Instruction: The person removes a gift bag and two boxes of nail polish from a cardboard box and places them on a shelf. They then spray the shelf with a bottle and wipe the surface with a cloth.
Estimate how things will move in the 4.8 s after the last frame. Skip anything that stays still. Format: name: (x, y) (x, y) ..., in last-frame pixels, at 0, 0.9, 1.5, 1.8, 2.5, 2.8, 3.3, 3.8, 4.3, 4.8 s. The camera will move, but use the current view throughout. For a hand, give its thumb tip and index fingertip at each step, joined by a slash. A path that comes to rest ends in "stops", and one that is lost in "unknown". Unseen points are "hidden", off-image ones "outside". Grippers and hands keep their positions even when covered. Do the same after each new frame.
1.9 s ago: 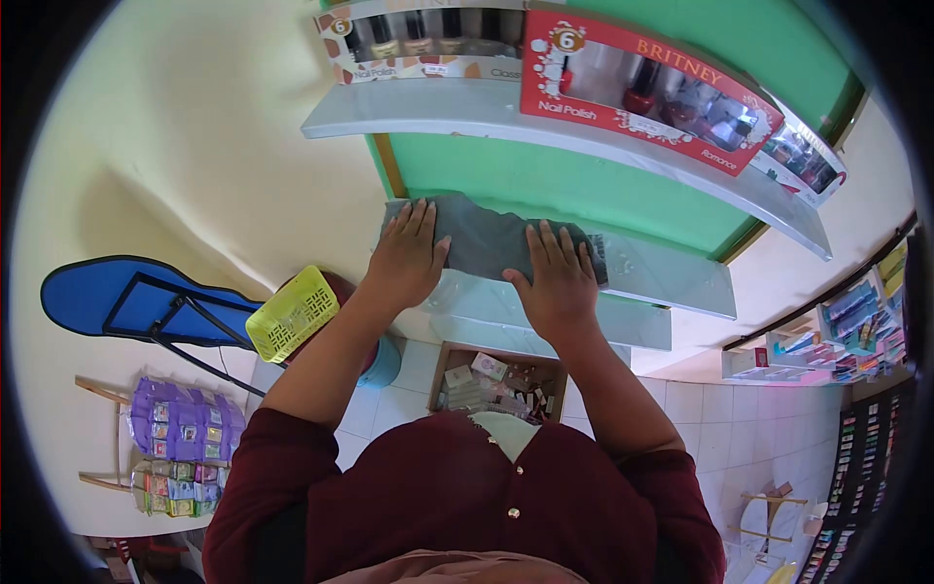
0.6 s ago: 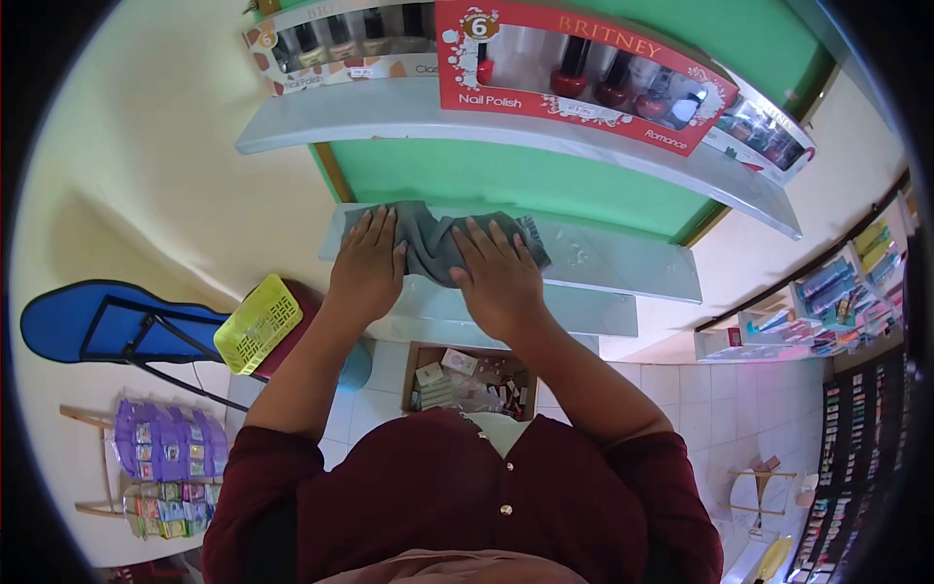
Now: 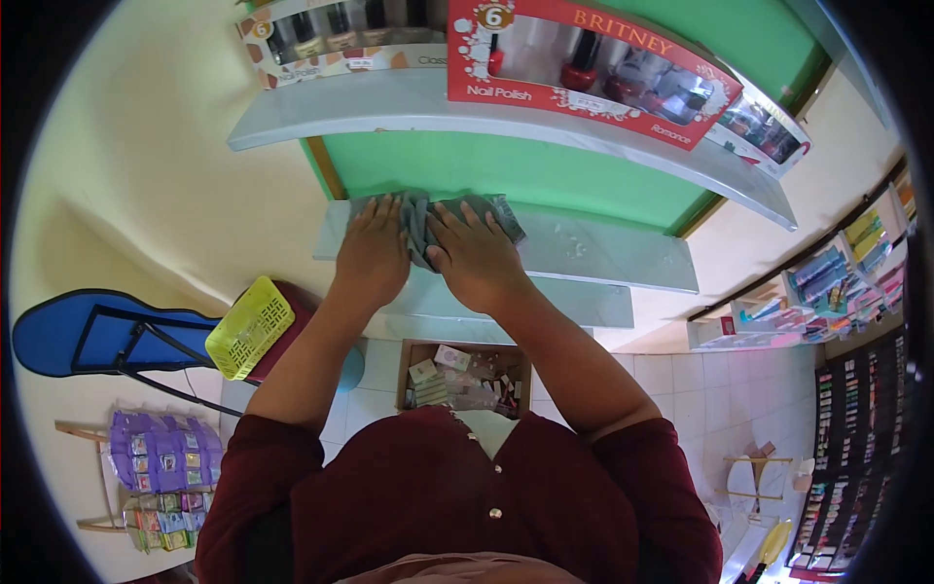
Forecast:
grey cleaning cloth: (425, 226) (395, 242) (381, 223) (360, 229) (396, 243) (467, 233) (472, 243) (507, 236) (485, 237) (518, 259)
left hand: (399, 235)/(392, 203) (361, 246)/(357, 216) (362, 226)/(364, 198) (344, 245)/(340, 212) (383, 271)/(371, 233) (450, 250)/(439, 218) (455, 267)/(448, 230) (494, 256)/(482, 216) (465, 256)/(459, 224) (468, 258)/(460, 226)
right hand: (436, 250)/(435, 216) (416, 255)/(416, 221) (386, 242)/(387, 208) (371, 253)/(368, 219) (411, 267)/(406, 226) (476, 257)/(476, 216) (480, 272)/(481, 234) (520, 258)/(518, 221) (489, 262)/(489, 228) (582, 288)/(565, 260)

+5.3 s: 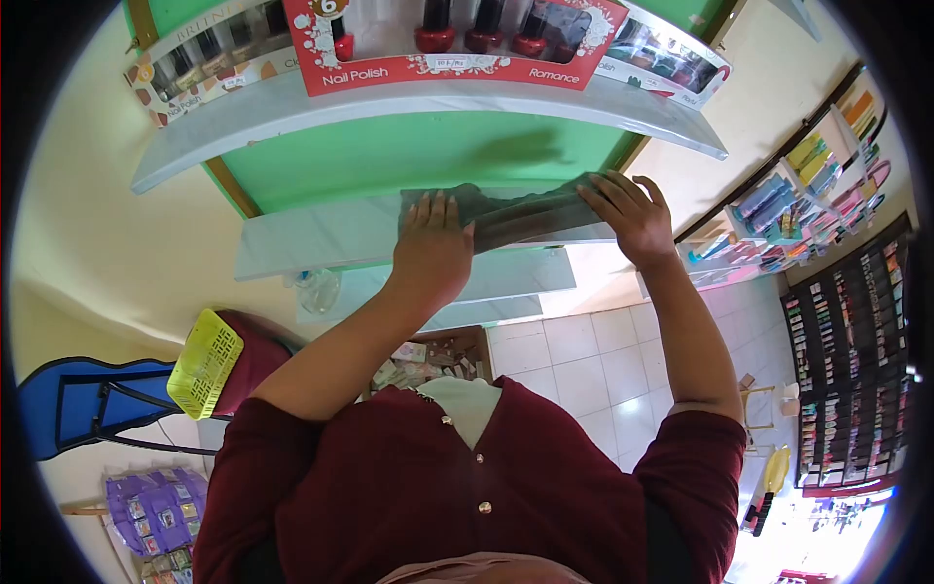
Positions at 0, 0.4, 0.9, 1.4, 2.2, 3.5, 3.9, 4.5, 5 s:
grey cleaning cloth: (508, 215) (535, 219) (542, 213) (539, 220) (604, 226) (619, 233) (625, 222) (489, 224) (467, 235)
left hand: (467, 227)/(448, 200) (489, 224)/(470, 193) (507, 220)/(490, 188) (493, 236)/(481, 204) (581, 220)/(572, 189) (606, 239)/(602, 208) (611, 224)/(613, 198) (437, 236)/(426, 203) (413, 256)/(422, 230)
right hand: (611, 203)/(589, 186) (617, 250)/(629, 202) (573, 216)/(608, 195) (583, 234)/(602, 204) (609, 275)/(633, 234) (613, 282)/(633, 246) (613, 265)/(626, 237) (528, 250)/(559, 204) (524, 248)/(525, 222)

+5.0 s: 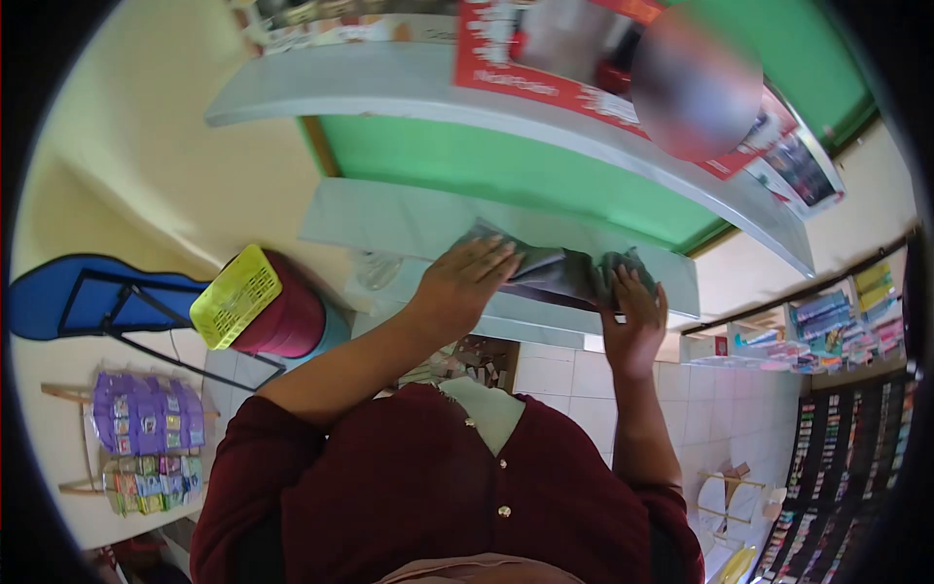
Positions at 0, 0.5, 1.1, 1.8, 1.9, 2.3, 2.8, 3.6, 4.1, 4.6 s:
grey cleaning cloth: (555, 270) (389, 251) (358, 206) (414, 225) (433, 226) (556, 251) (663, 290) (686, 331) (644, 399) (719, 338)
left hand: (496, 275)/(514, 253) (338, 248)/(352, 231) (334, 216)/(345, 190) (374, 212)/(368, 177) (386, 211)/(380, 178) (512, 236)/(503, 197) (649, 277)/(643, 241) (703, 312)/(698, 271) (689, 392)/(680, 387) (691, 293)/(706, 295)
right hand: (602, 299)/(613, 274) (442, 261)/(435, 248) (358, 222)/(384, 187) (428, 254)/(462, 205) (464, 255)/(497, 211) (584, 273)/(613, 236) (672, 330)/(685, 312) (685, 348)/(673, 329) (674, 382)/(663, 367) (714, 387)/(724, 373)

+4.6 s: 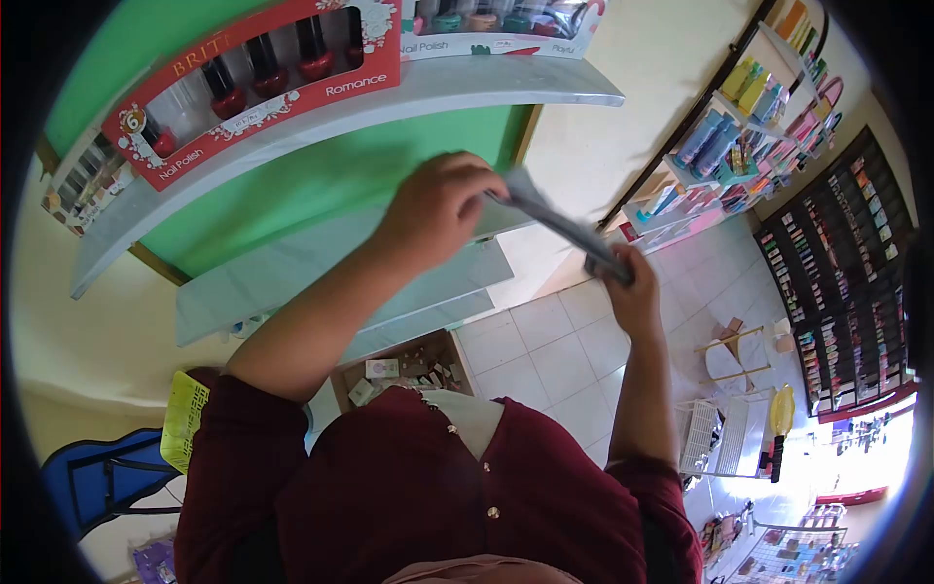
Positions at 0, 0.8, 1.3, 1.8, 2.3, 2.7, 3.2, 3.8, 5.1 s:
grey cleaning cloth: (560, 223) (547, 232) (559, 258) (519, 232) (446, 236) (469, 225) (527, 216) (572, 352) (438, 219)
right hand: (603, 273)/(605, 253) (570, 249)/(548, 233) (574, 259)/(540, 244) (594, 270)/(584, 258) (512, 246)/(514, 226) (542, 225)/(545, 217) (576, 264)/(577, 256) (603, 360)/(602, 356) (477, 222)/(486, 190)

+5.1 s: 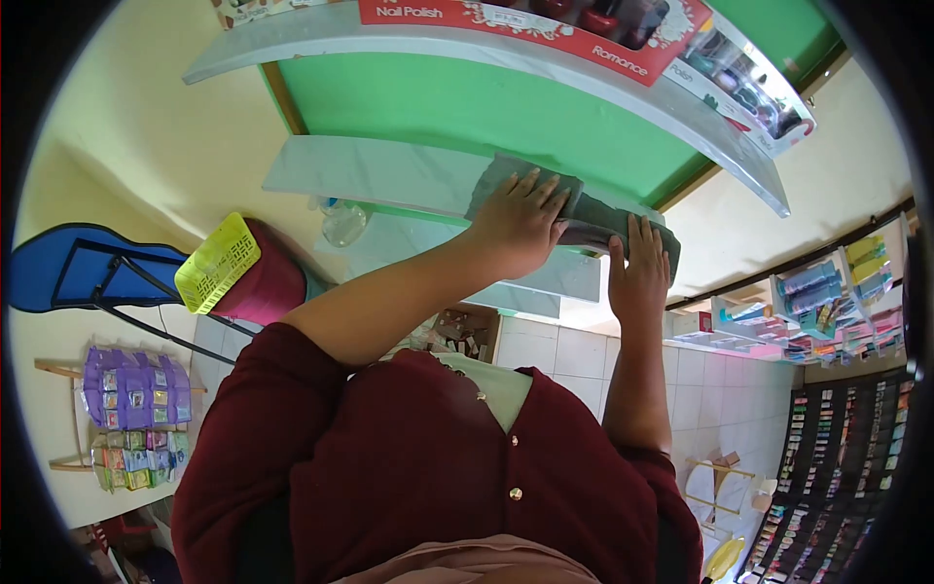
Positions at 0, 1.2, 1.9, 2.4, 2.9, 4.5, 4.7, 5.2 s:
grey cleaning cloth: (584, 216) (560, 285) (451, 259) (478, 185) (332, 151) (693, 271) (692, 313) (422, 190)
left hand: (560, 224)/(559, 188) (530, 291)/(549, 273) (357, 193)/(363, 189) (466, 117)/(469, 130) (312, 123)/(326, 120) (675, 292)/(685, 263) (679, 298)/(676, 293) (420, 207)/(414, 175)
right hand: (615, 239)/(635, 216) (622, 275)/(623, 260) (595, 288)/(571, 265) (582, 132)/(532, 151) (626, 201)/(626, 191) (637, 255)/(656, 222) (687, 257)/(647, 233) (700, 258)/(647, 247)

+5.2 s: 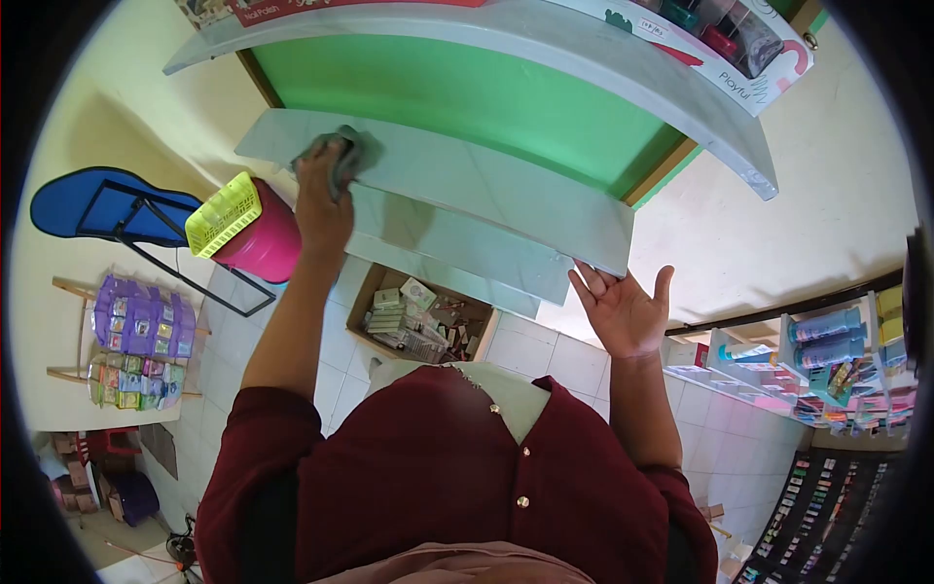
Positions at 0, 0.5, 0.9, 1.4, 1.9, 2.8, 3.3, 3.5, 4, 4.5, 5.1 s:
grey cleaning cloth: (340, 158) (606, 299) (400, 164) (560, 271) (448, 162) (595, 179) (645, 250) (636, 320) (348, 130) (533, 186) (283, 117)
left hand: (339, 174)/(331, 143) (576, 296)/(596, 266) (404, 189)/(404, 154) (558, 233)/(567, 245) (429, 156)/(428, 130) (574, 192)/(595, 173) (626, 276)/(635, 249) (618, 303)/(634, 296) (339, 156)/(346, 131) (508, 207)/(533, 190) (269, 138)/(284, 117)
right hand: (673, 266)/(600, 241) (676, 277)/(604, 242) (673, 274)/(603, 240) (673, 279)/(603, 244) (672, 278)/(603, 240) (676, 290)/(608, 236) (671, 292)/(616, 239) (677, 296)/(609, 244) (680, 287)/(606, 236) (633, 253)/(605, 235) (638, 260)/(619, 239)

